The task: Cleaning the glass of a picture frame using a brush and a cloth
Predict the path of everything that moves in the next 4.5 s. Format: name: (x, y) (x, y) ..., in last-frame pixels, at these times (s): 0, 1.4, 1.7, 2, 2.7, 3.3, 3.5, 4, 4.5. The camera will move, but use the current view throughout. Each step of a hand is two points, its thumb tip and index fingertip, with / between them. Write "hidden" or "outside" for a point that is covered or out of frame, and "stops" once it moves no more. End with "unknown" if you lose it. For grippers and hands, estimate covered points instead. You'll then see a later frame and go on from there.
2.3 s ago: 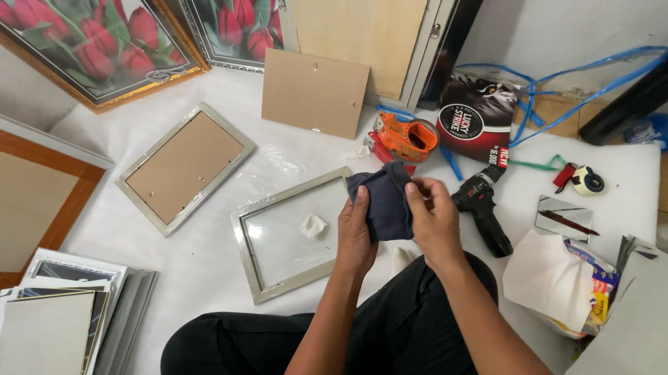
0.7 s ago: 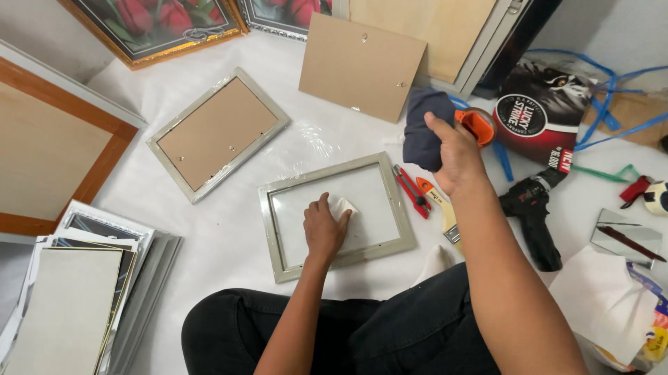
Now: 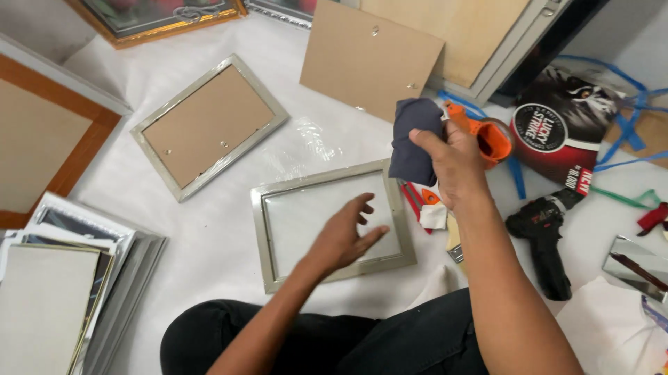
dark blue cloth: (415, 141) (262, 235) (270, 232) (268, 247) (263, 250) (263, 213) (269, 258) (274, 251) (283, 249)
grey picture frame with glass pane: (333, 226) (298, 224) stops
left hand: (382, 231)/(366, 194) (235, 220)/(226, 190) stops
right hand: (410, 135)/(420, 131) (269, 249)/(258, 236) (276, 248)/(267, 238) (272, 259)/(270, 250) (269, 260)/(271, 254) (266, 226)/(263, 218) (275, 267)/(262, 260) (294, 247)/(282, 242) (307, 246)/(283, 236)

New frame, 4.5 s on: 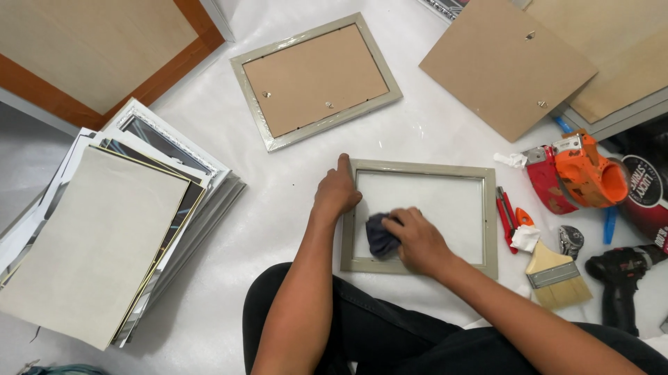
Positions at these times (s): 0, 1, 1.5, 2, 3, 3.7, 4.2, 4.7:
dark blue cloth: (381, 234) (417, 213) (424, 234) (428, 185) (439, 233) (450, 244) (444, 246) (443, 206)
left hand: (355, 195)/(342, 158) (407, 225)/(415, 193) (413, 240)/(421, 226) (410, 200)/(418, 189) (437, 239)/(431, 226) (442, 257)/(452, 232) (440, 250)/(449, 234) (443, 203)/(444, 191)
right hand: (407, 239)/(385, 221) (431, 226)/(417, 213) (437, 242)/(431, 222) (484, 212)/(474, 187) (546, 197)/(535, 169) (542, 198)/(531, 171) (543, 197)/(531, 170) (549, 192)/(532, 170)

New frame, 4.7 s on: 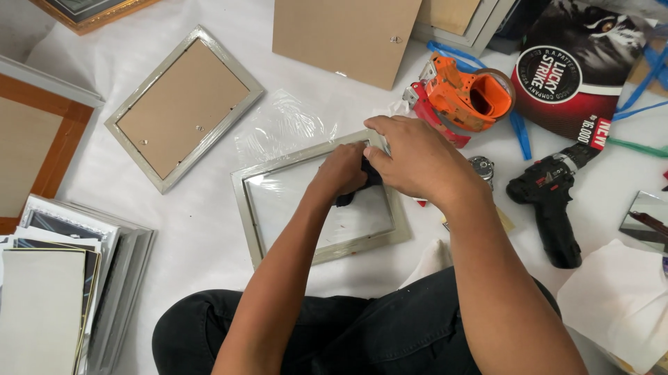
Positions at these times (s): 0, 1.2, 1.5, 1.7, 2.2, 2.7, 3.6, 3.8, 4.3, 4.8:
dark blue cloth: (363, 179) (362, 186) (356, 179) (361, 222) (335, 162) (343, 217) (332, 233) (320, 199) (317, 213) (296, 189)
left hand: (360, 176)/(360, 163) (355, 190)/(363, 179) (352, 184)/(357, 173) (356, 227)/(366, 211) (335, 168)/(339, 147) (338, 219)/(345, 206) (331, 241)/(340, 222) (317, 207)/(326, 189) (317, 222)/(325, 203) (287, 197)/(300, 180)
right hand: (376, 149)/(371, 125) (372, 161)/(366, 148) (369, 170)/(359, 159) (369, 174)/(358, 158) (356, 188)/(351, 179) (352, 190)/(350, 177) (345, 199)/(347, 180) (345, 199)/(346, 179) (345, 202)/(344, 177) (343, 205)/(344, 178)

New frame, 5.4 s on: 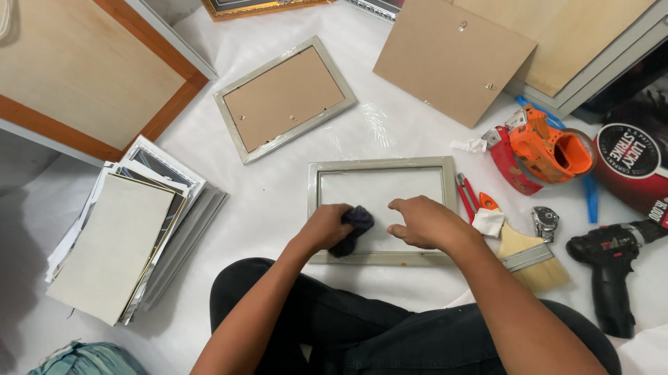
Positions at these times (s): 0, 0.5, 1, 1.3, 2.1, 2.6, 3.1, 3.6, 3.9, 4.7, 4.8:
dark blue cloth: (353, 227) (369, 206) (377, 213) (371, 190) (368, 214) (348, 195) (357, 198) (362, 204) (368, 208) (429, 178) (422, 181)
left hand: (347, 228)/(352, 211) (364, 193)/(367, 187) (365, 188)/(364, 185) (374, 197)/(371, 187) (365, 189)/(361, 179) (353, 178)/(348, 187) (342, 168)/(339, 176) (360, 176)/(356, 175) (362, 178)/(359, 162) (317, 198)/(312, 188) (317, 198)/(312, 188)
right hand: (394, 228)/(396, 205) (367, 202)/(372, 196) (358, 208)/(367, 199) (368, 212)/(377, 191) (363, 212)/(373, 195) (363, 213)/(361, 209) (367, 224)/(374, 208) (360, 211)/(362, 191) (359, 211)/(359, 192) (429, 188)/(438, 178) (418, 190)/(428, 184)

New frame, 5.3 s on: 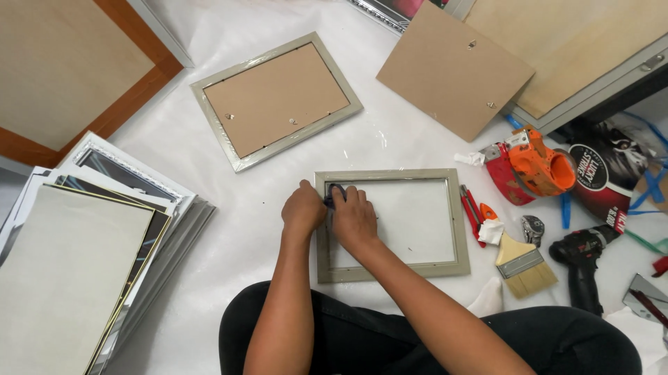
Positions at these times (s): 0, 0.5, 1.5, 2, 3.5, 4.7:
dark blue cloth: (334, 195) (433, 197) (357, 245) (379, 224) (334, 258) (422, 242)
left hand: (316, 207)/(308, 192) (316, 207)/(310, 195) (317, 205)/(310, 198) (369, 222)/(364, 197) (331, 179)/(323, 170) (335, 196)/(318, 187)
right hand: (343, 211)/(339, 190) (438, 208)/(436, 192) (372, 252)/(351, 240) (392, 236)/(386, 219) (350, 264)/(337, 251) (433, 249)/(421, 243)

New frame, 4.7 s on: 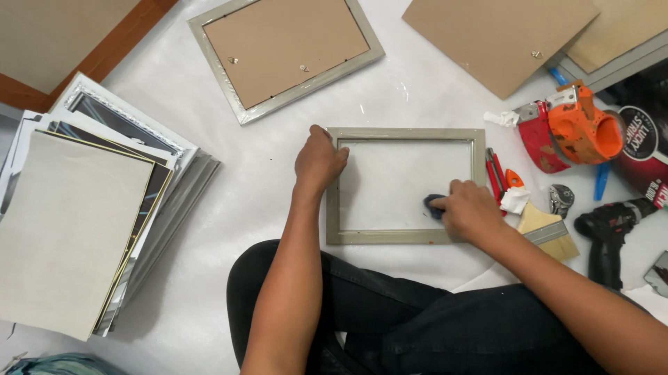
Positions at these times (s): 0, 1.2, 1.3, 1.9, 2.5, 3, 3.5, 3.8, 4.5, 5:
dark blue cloth: (434, 205) (433, 174) (452, 161) (428, 170) (447, 157) (353, 155) (462, 154) (462, 152) (355, 151) (352, 178)
left hand: (343, 151)/(325, 141) (348, 147)/(329, 145) (348, 147)/(329, 146) (350, 143)/(327, 137) (342, 132)/(308, 121) (334, 123)/(310, 123) (338, 143)/(322, 140) (333, 146)/(322, 141) (323, 151)/(323, 140) (330, 157)/(321, 142)
right hand: (445, 214)/(432, 206) (438, 184)/(431, 170) (449, 174)/(451, 159) (435, 172)/(436, 157) (448, 169)/(447, 151) (361, 170)/(354, 149) (465, 165)/(465, 146) (460, 162)/(468, 145) (362, 170)/(360, 146) (367, 186)/(348, 174)

